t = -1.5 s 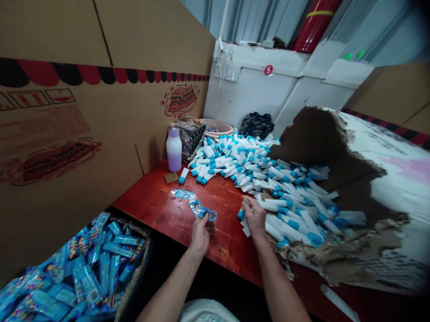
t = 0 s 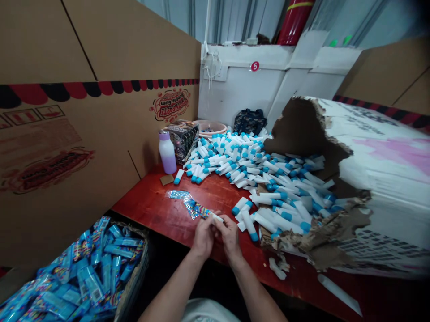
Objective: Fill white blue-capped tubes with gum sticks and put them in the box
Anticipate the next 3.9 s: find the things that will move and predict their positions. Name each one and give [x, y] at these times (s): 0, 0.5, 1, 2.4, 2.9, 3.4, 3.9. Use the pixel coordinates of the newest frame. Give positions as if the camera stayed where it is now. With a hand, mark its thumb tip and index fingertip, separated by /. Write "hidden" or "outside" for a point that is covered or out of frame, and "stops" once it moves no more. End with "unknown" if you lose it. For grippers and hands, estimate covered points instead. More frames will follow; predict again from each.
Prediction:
blue printed wrapper sleeve: [204, 213] [193, 213] [183, 212] hidden hidden hidden hidden
white tube with blue cap: [214, 217] [202, 221] [185, 213] hidden hidden hidden hidden
blue printed wrapper sleeve: [191, 208] [191, 208] [191, 208] [191, 208] [182, 214] [187, 214] [212, 217]
left hand: [212, 213]/[214, 213] [196, 209]/[198, 211] [191, 213]/[195, 218] [178, 218]/[175, 215] [172, 214]/[167, 212] [190, 213]/[189, 214] [209, 211]/[208, 219]
right hand: [215, 219]/[214, 222] [206, 228]/[209, 235] [192, 225]/[194, 231] [195, 209]/[194, 211] [186, 217]/[187, 215] [193, 220]/[193, 215] [215, 213]/[217, 225]

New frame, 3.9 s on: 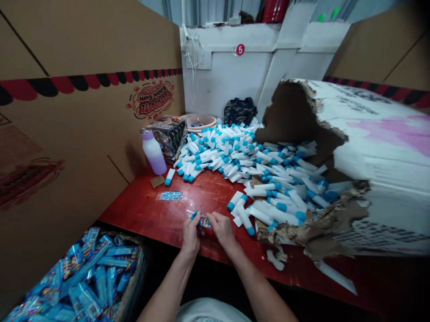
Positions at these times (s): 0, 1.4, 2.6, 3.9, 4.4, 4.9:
blue printed wrapper sleeve: [202, 220] [170, 227] [172, 218] [73, 248] hidden hidden
white tube with blue cap: [234, 200] [203, 221] [197, 221] [82, 246] hidden hidden
blue printed wrapper sleeve: [171, 196] [171, 196] [171, 196] [171, 196] [171, 196] [176, 207]
left hand: [200, 212]/[201, 220] [176, 211]/[180, 216] [195, 216]/[206, 216] [106, 240]/[98, 240] [161, 220]/[159, 211] [182, 217]/[183, 206]
right hand: [208, 213]/[210, 225] [202, 224]/[196, 212] [200, 223]/[199, 231] unknown

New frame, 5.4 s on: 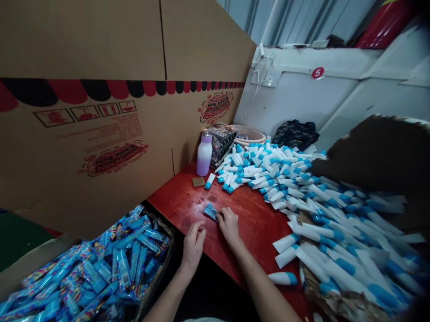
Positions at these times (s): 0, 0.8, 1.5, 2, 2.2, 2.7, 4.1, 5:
blue printed wrapper sleeve: [211, 212] [229, 234] [242, 242] [244, 247] [245, 248] [246, 249] [232, 233] [242, 241]
white tube with blue cap: [283, 278] [283, 278] [283, 278] [283, 278] [283, 278] [283, 278] [276, 274] [274, 254]
left hand: [204, 229]/[206, 223] [233, 230]/[230, 234] [244, 240]/[242, 240] [243, 236]/[243, 242] [242, 237]/[241, 240] [247, 245]/[245, 244] [228, 229]/[234, 234] [239, 236]/[241, 242]
right hand: [220, 213]/[218, 216] [232, 235]/[237, 245] [244, 239]/[246, 246] [243, 237]/[243, 246] [243, 239]/[242, 244] [244, 234]/[245, 248] [281, 280]/[272, 270] [273, 257]/[272, 245]

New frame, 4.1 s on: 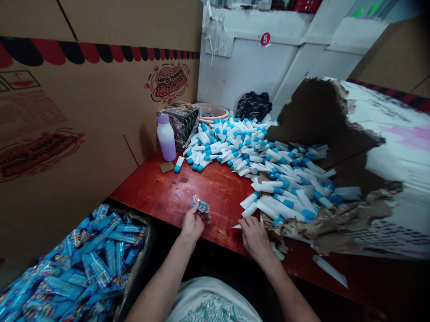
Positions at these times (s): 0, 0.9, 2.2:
blue printed wrapper sleeve: [201, 206] [209, 209] [192, 210]
white tube with blue cap: [241, 226] [232, 210] [203, 218]
right hand: [245, 229]/[238, 225] [231, 214]/[230, 205] [212, 220]/[215, 231]

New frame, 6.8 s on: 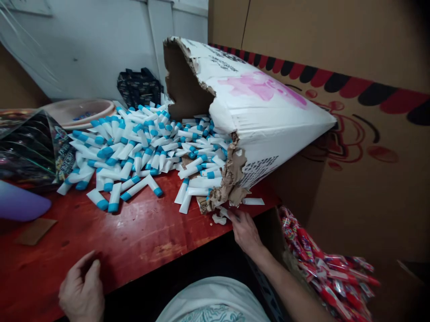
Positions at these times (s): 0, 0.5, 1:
white tube with blue cap: [227, 214] [240, 223] [238, 226]
right hand: [236, 223]/[227, 211] [245, 231]/[236, 217] [242, 228]/[236, 219]

